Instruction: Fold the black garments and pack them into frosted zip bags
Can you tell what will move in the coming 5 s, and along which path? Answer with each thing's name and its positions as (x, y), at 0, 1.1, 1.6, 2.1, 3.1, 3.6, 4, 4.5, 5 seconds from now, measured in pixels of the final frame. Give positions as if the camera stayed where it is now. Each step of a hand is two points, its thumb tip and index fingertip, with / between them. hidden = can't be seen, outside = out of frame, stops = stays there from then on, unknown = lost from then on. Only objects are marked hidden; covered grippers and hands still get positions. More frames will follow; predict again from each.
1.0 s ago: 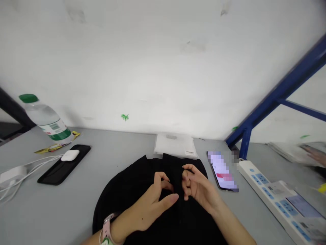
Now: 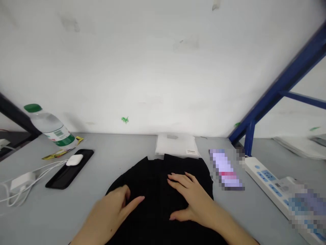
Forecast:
black garment: (158, 197) (174, 193) (178, 181) (178, 181) (232, 151) (204, 164) (196, 166) (186, 173) (179, 173)
frosted zip bag: (176, 145) (176, 145) (176, 145) (176, 145) (173, 174) (167, 174) (166, 173) (157, 166) (171, 174)
left hand: (141, 193)/(128, 202) (177, 208)/(178, 177) (176, 177)/(176, 175) (172, 159)/(173, 168) (150, 158)/(157, 156) (193, 183)/(177, 187) (175, 175)/(174, 183) (172, 173)/(173, 180) (190, 196)/(189, 203)
right hand: (170, 224)/(167, 182) (175, 184)/(181, 186) (184, 175)/(191, 183) (179, 201)/(175, 188) (235, 152)/(229, 149) (207, 163)/(201, 161) (199, 164)/(190, 161) (191, 175)/(188, 169) (185, 172)/(182, 166)

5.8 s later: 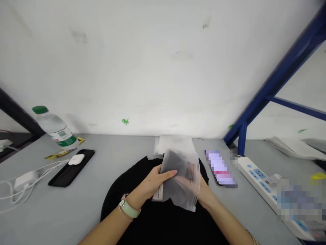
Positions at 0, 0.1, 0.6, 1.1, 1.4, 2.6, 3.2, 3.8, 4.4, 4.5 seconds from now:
black garment: (176, 177) (174, 175) (149, 146) (134, 135) (134, 133) stops
black garment: (166, 218) (166, 218) (166, 218) (166, 218) (166, 218) (166, 209) (165, 201) (163, 203) (162, 189) (161, 191)
frosted zip bag: (177, 178) (176, 177) (147, 147) (133, 133) (133, 132) (136, 130) stops
left hand: (177, 170)/(178, 169) (175, 168)/(176, 168) (144, 143)/(145, 141) (117, 142)/(118, 142) (127, 143)/(126, 140) (132, 217)/(139, 209) (141, 203)/(143, 189) (134, 211)/(139, 190) (145, 162)/(142, 161) (145, 168)/(142, 167)
right hand: (176, 177)/(176, 163) (181, 172)/(178, 164) (166, 142)/(167, 146) (144, 127)/(145, 129) (146, 125)/(147, 126) (204, 207)/(199, 207) (196, 201)/(198, 186) (194, 215)/(187, 194) (180, 164)/(180, 166) (181, 168)/(181, 170)

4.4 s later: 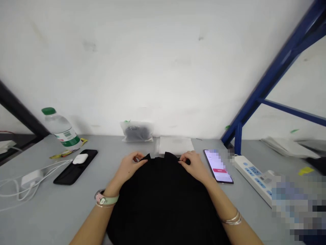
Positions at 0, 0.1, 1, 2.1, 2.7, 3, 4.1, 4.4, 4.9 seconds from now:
black garment: (164, 185) (164, 185) (171, 180) (171, 182) (173, 183) (173, 183) (167, 181) (166, 182) (162, 184)
left hand: (147, 161)/(144, 160) (148, 166)/(145, 165) (165, 194)/(173, 187) (184, 212)/(181, 206) (181, 202)/(182, 204) (176, 206)/(176, 211) (168, 199)/(185, 191) (170, 181)/(165, 190) (169, 186)/(158, 182)
right hand: (181, 163)/(181, 165) (182, 166)/(181, 168) (198, 167)/(196, 169) (179, 172)/(179, 178) (182, 171)/(181, 168) (178, 176)/(181, 177) (176, 167)/(180, 167) (171, 166)/(172, 167) (170, 185)/(176, 173)

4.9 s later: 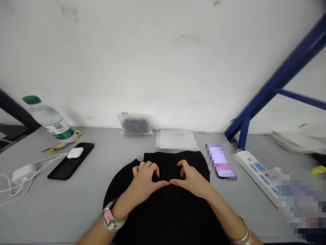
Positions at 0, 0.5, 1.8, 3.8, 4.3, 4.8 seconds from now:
black garment: (162, 184) (159, 178) (171, 179) hidden (174, 166) (172, 170)
frosted zip bag: (177, 140) (177, 140) (177, 140) (157, 172) (156, 168) (168, 172)
left hand: (169, 182)/(158, 177) (149, 170)/(138, 177) (173, 197)/(176, 166) (165, 166)/(163, 177) (174, 176)/(170, 186) (162, 156)/(160, 150)
right hand: (170, 181)/(177, 168) (171, 181)/(168, 164) (170, 180)/(178, 174) unknown

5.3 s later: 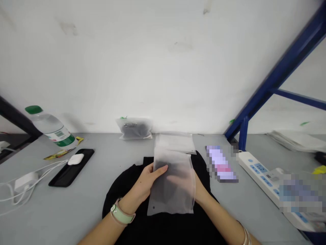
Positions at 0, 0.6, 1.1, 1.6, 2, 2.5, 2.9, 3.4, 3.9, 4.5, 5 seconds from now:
black garment: (171, 181) (141, 140) (133, 139) stops
black garment: (166, 223) (166, 223) (166, 223) (161, 205) (168, 209) (170, 210) (170, 199) (172, 193) (177, 192) (174, 198) (169, 199)
frosted zip bag: (172, 182) (138, 136) (133, 136) stops
left hand: (166, 164)/(168, 164) (122, 142)/(121, 138) (118, 143)/(117, 141) outside/(146, 221) outside/(144, 224) (128, 211)/(128, 207) (133, 193)/(126, 193) (142, 172)/(146, 167) (154, 170)/(153, 172) (170, 213)/(177, 196) outside/(200, 200)
right hand: (172, 175)/(171, 170) (154, 135)/(156, 138) (146, 129)/(150, 127) outside/(189, 213) outside/(202, 229) (217, 213)/(215, 206) (207, 192)/(211, 186) (204, 167)/(202, 162) (207, 171)/(205, 171) (205, 185)/(203, 181) (203, 182)/(203, 180)

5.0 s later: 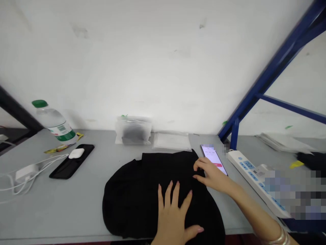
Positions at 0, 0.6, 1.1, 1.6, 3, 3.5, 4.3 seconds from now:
black garment: (166, 187) (160, 189) (157, 188) (155, 186) (140, 189) (158, 182) (160, 179)
left hand: (205, 231)/(193, 191) (188, 210)/(182, 189) (175, 208)/(180, 196) (173, 206)/(175, 194) (120, 182)/(120, 185) (165, 189)/(171, 189) (155, 168)/(154, 167)
right hand: (196, 176)/(197, 174) (181, 167)/(181, 164) (175, 170)/(174, 164) (176, 171)/(181, 169) (153, 193)/(149, 175) (170, 184)/(164, 182) (167, 168)/(171, 169)

